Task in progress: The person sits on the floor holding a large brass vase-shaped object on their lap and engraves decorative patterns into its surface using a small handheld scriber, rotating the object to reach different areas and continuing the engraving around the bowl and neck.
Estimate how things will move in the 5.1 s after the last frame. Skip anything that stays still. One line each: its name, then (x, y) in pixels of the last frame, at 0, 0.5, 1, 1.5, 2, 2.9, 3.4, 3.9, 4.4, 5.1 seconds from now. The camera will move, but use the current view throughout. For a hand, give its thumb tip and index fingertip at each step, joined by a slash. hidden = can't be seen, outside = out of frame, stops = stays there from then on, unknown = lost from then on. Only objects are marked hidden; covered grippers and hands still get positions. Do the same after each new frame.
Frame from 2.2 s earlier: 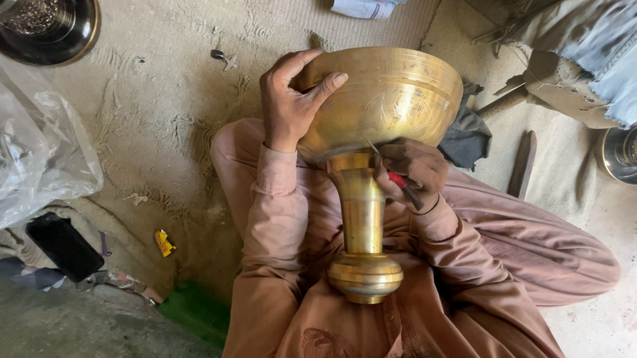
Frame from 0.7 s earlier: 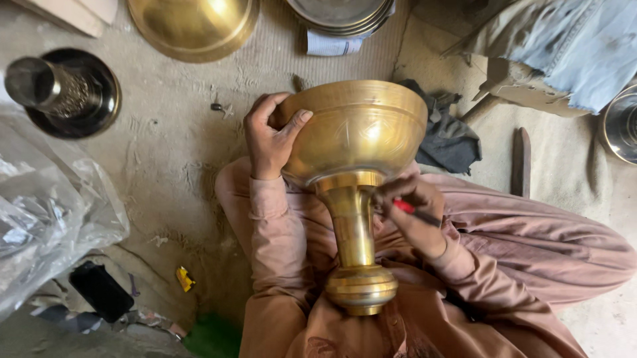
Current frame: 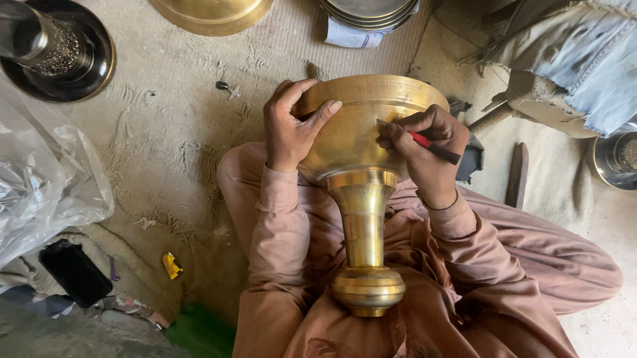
scriber with red grip: (420, 140) (415, 153) (403, 171) (384, 189) (425, 147) (417, 135) (420, 146) (426, 159) (428, 166) (414, 146)
right hand: (396, 125)/(404, 132) (388, 141)/(396, 146) (377, 156)/(388, 161) (364, 172)/(376, 175) (404, 141)/(409, 134) (393, 135)/(400, 129) (401, 149)/(412, 138) (409, 160)/(411, 149) (410, 160)/(412, 153) (394, 144)/(403, 137)

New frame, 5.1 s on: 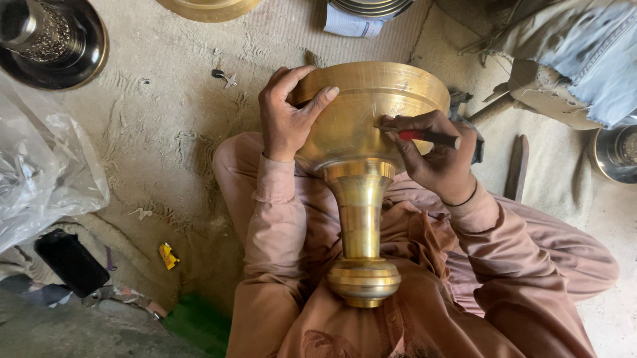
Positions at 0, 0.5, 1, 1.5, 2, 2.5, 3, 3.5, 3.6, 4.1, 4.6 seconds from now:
scriber with red grip: (413, 135) (416, 144) (421, 153) (425, 168) (406, 158) (406, 162) (403, 166) (393, 175) (388, 179) (395, 182) (401, 174)
right hand: (392, 134)/(402, 126) (398, 143)/(404, 134) (402, 150)/(407, 139) (409, 158)/(411, 152) (385, 143)/(394, 145) (384, 144)/(393, 149) (380, 150)/(395, 158) (371, 159)/(385, 167) (367, 161)/(382, 168) (372, 164)/(383, 168) (381, 157)/(394, 165)

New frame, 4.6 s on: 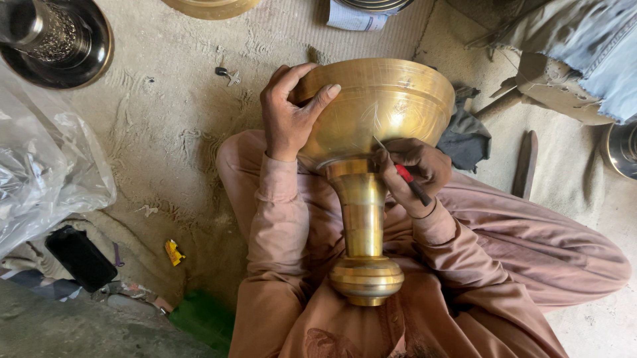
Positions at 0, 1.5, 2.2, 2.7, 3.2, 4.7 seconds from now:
right hand: (383, 155)/(396, 163) (384, 152)/(392, 148) (398, 155)/(393, 143) (390, 156)/(389, 151) (389, 153)/(390, 146) (381, 158)/(396, 166)

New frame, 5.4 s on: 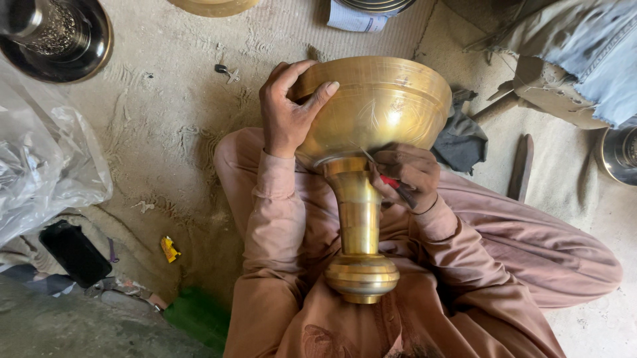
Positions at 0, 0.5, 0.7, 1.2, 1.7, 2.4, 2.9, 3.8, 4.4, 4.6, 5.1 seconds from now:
scriber with red grip: (389, 181) (392, 253) (400, 250) (423, 221) (412, 143) (413, 139) (400, 158) (380, 177) (438, 116) (426, 120) (410, 121)
left hand: (335, 83)/(314, 63) (278, 109)/(278, 98) (284, 104)/(282, 102) (331, 78)/(318, 75) (325, 91)/(314, 62) stops
right hand: (369, 165)/(383, 171) (373, 250)/(383, 248) (377, 249)/(389, 247) (401, 211)/(409, 212) (388, 129)/(398, 131) (384, 127)/(392, 129) (378, 143)/(389, 147) (362, 164)/(371, 164) (407, 114)/(414, 102) (401, 118)/(405, 110) (387, 120)/(397, 111)

